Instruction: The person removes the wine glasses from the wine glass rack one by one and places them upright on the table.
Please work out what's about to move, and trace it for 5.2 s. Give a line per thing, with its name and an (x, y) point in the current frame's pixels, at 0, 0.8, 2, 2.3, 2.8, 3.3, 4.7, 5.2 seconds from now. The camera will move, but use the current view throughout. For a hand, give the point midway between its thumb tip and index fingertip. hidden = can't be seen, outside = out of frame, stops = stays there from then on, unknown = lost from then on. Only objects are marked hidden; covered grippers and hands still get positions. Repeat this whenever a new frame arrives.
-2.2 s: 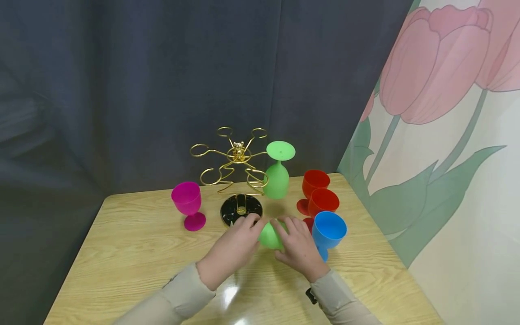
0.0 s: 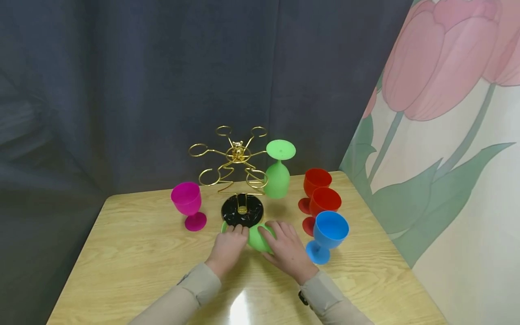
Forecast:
green plastic wine glass: (254, 237) (238, 230) (191, 230) stops
left hand: (245, 235) (227, 239) (201, 237) (199, 238) (181, 233) (167, 206) (244, 145) (247, 147)
right hand: (266, 242) (279, 224) (287, 206) (288, 202) (289, 191) (291, 185) (286, 181) (286, 182)

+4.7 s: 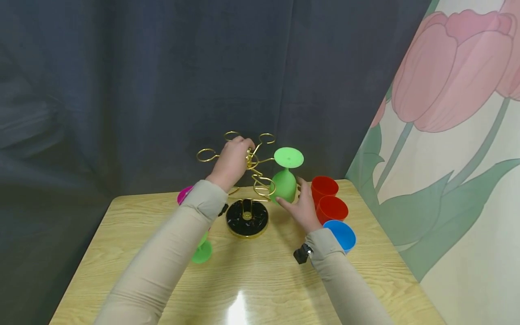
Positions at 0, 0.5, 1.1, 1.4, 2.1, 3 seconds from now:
green plastic wine glass: (284, 180) (285, 182) (283, 185) (283, 184) (277, 184) (279, 193)
right hand: (292, 187) (292, 189) (291, 191) (290, 192) (285, 192) (287, 200)

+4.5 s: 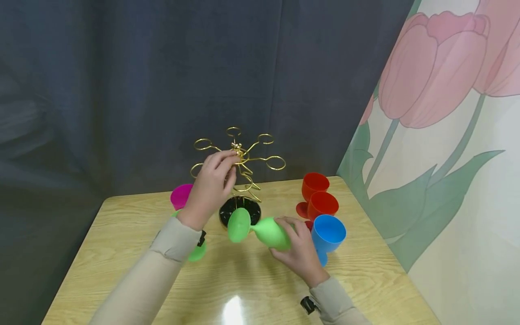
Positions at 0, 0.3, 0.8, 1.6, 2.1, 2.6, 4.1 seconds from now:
green plastic wine glass: (265, 231) (263, 234) (265, 235) (262, 244) (256, 250) (252, 255) (192, 261)
left hand: (244, 164) (249, 198) (265, 232) (253, 246) (246, 253) (240, 255) (203, 260)
right hand: (278, 236) (278, 238) (279, 239) (273, 247) (267, 254) (263, 255) (287, 232)

